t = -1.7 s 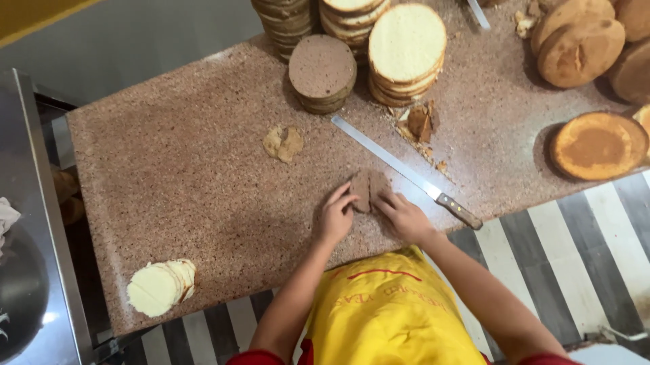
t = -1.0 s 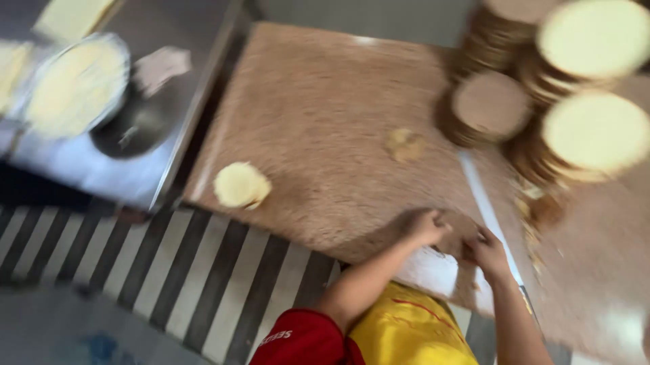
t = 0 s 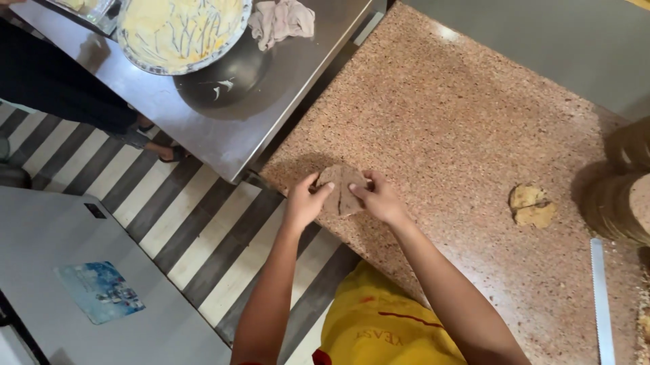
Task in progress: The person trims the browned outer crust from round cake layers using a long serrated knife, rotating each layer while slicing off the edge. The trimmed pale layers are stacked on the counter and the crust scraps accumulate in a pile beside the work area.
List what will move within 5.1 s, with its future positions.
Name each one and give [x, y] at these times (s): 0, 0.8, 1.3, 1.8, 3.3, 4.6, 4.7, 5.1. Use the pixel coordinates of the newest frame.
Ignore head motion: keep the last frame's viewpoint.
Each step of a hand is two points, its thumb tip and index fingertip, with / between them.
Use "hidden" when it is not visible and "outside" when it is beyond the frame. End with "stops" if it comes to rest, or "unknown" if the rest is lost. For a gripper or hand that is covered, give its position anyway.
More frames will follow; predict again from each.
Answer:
long serrated knife: [602, 304] [602, 304] [606, 313] [611, 324] outside outside outside outside
small chocolate cake layers: [341, 190] [355, 178] stops
left hand: [333, 188]/[330, 180] [305, 228]/[315, 241] [438, 265]/[432, 264] [546, 275]/[538, 274] outside outside [648, 352]/outside outside
right hand: [353, 186]/[359, 178] [577, 334]/[610, 332] unknown

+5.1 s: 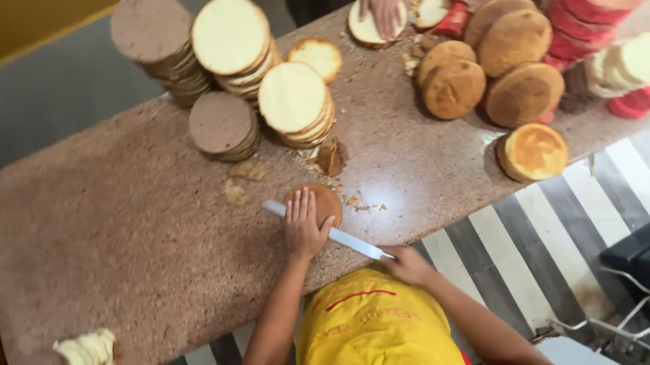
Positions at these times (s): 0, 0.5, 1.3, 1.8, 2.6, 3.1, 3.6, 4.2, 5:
long serrated knife: [343, 238] [314, 274] [389, 220] [354, 209] [354, 236] [325, 243] [340, 267] [378, 224] [377, 250]
golden round cake: [315, 209] [320, 211] [326, 208] [327, 213] [319, 216] [316, 214] [329, 220] stops
browned cake top slice: hidden hidden hidden hidden hidden hidden [290, 217] [243, 205] [243, 205]
left hand: [332, 217]/[310, 191] [333, 212]/[317, 192] [344, 201]/[334, 181] [338, 197]/[325, 183] [325, 212]/[313, 195] [320, 208]/[304, 196] [282, 215]/[271, 205] [347, 202]/[334, 189] [341, 212]/[326, 192]
right hand: [381, 261]/[374, 252] [364, 270]/[354, 265] [427, 249]/[424, 243] [396, 236]/[391, 233] [384, 253]/[378, 244] [356, 253]/[351, 247] [368, 272]/[361, 260] [414, 255]/[412, 250] [403, 263]/[399, 258]

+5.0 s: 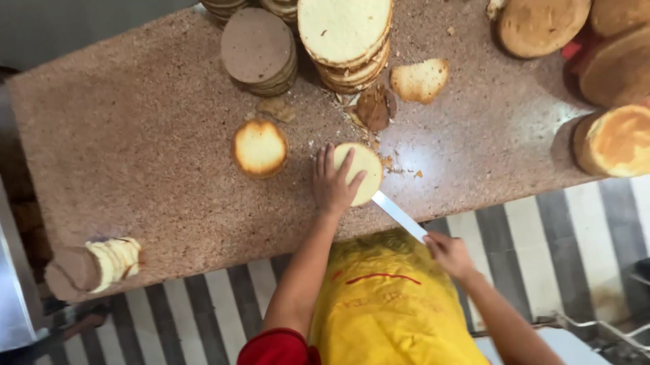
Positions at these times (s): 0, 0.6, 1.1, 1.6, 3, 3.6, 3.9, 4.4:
long serrated knife: [398, 215] [366, 210] [389, 209] [461, 125] [453, 126] stops
browned cake top slice: [260, 148] [260, 148] [262, 150] [342, 170] [348, 181] hidden hidden hidden
small stack of pale cake layers: [344, 22] [344, 22] [344, 22] [344, 22] [366, 109] [359, 171] [355, 175] [353, 174]
left hand: [365, 171]/[351, 147] [364, 165]/[351, 146] [255, 143]/[226, 128] [357, 191]/[362, 180] [304, 148]/[312, 130] [334, 173]/[322, 159] [332, 176]/[320, 164] [334, 173]/[319, 163]
right hand: [423, 234]/[420, 227] [395, 239]/[395, 239] [431, 250]/[431, 245] [456, 165]/[476, 146] [394, 117]/[390, 105] [379, 179]/[390, 163] [376, 180]/[392, 167] [377, 175]/[389, 169]

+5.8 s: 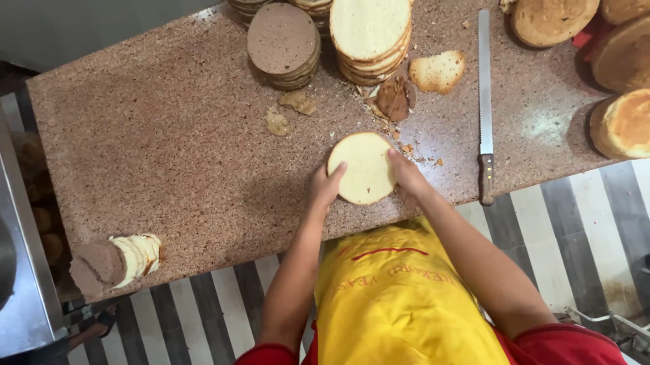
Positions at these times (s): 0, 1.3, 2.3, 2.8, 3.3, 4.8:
long serrated knife: [485, 108] [509, 223] [471, 214] [468, 193] [491, 209] [490, 210]
small stack of pale cake layers: [363, 168] [371, 165] [364, 162] [370, 167] [372, 161] [370, 155]
left hand: [345, 163]/[340, 159] [398, 157]/[385, 130] [394, 153]/[381, 131] [381, 169]/[346, 153] [381, 157]/[359, 127] [373, 158]/[340, 126]
right hand: [393, 150]/[387, 152] [485, 280]/[486, 254] [462, 266]/[460, 242] [476, 250]/[475, 231] [478, 269]/[478, 248] [483, 275]/[483, 253]

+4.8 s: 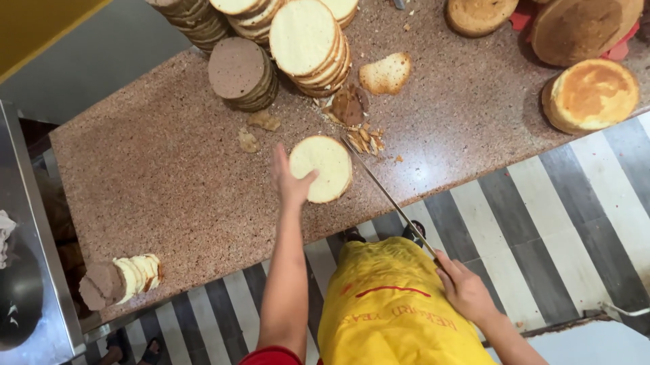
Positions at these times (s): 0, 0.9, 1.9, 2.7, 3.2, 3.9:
long serrated knife: [396, 206] [361, 174] [384, 192] [384, 195] [398, 197] [365, 169]
left hand: [322, 171]/[290, 147] [345, 156]/[333, 137] [347, 147]/[336, 130] [339, 157]/[314, 140] [330, 158]/[309, 132] [345, 145]/[335, 126]
right hand: [438, 274]/[437, 252] [393, 224]/[390, 205] [428, 266]/[425, 242] [421, 246]/[418, 228] [433, 262]/[433, 240] [398, 224]/[395, 204]

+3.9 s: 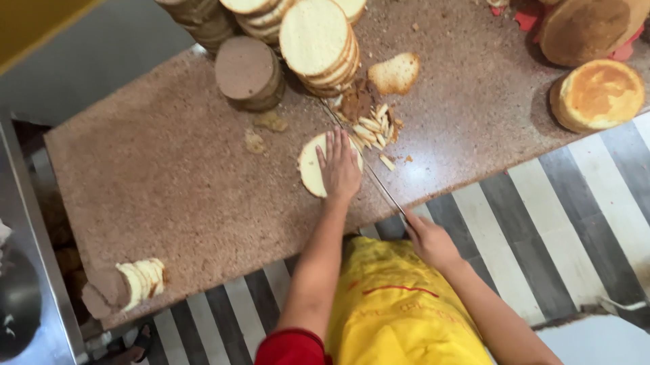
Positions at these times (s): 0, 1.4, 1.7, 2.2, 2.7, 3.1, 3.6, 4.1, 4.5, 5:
long serrated knife: [374, 176] [392, 203] [383, 195] [404, 191] [397, 201] [398, 205] [380, 176] [409, 220] [402, 213] [387, 192]
left hand: [353, 151]/[342, 131] [355, 151]/[344, 132] [356, 156]/[345, 137] [329, 174]/[289, 170] [364, 154]/[355, 132] [362, 150]/[352, 130] [362, 149]/[352, 129] [329, 171]/[309, 145] [365, 152]/[355, 131] [363, 151]/[354, 132]
right hand: [408, 233]/[404, 213] [425, 260]/[423, 237] [420, 254]/[417, 234] [439, 257]/[440, 238] [437, 278]/[437, 254] [423, 268]/[423, 243] [405, 234]/[405, 213] [440, 285]/[443, 264] [431, 290]/[432, 264] [412, 251]/[411, 230]

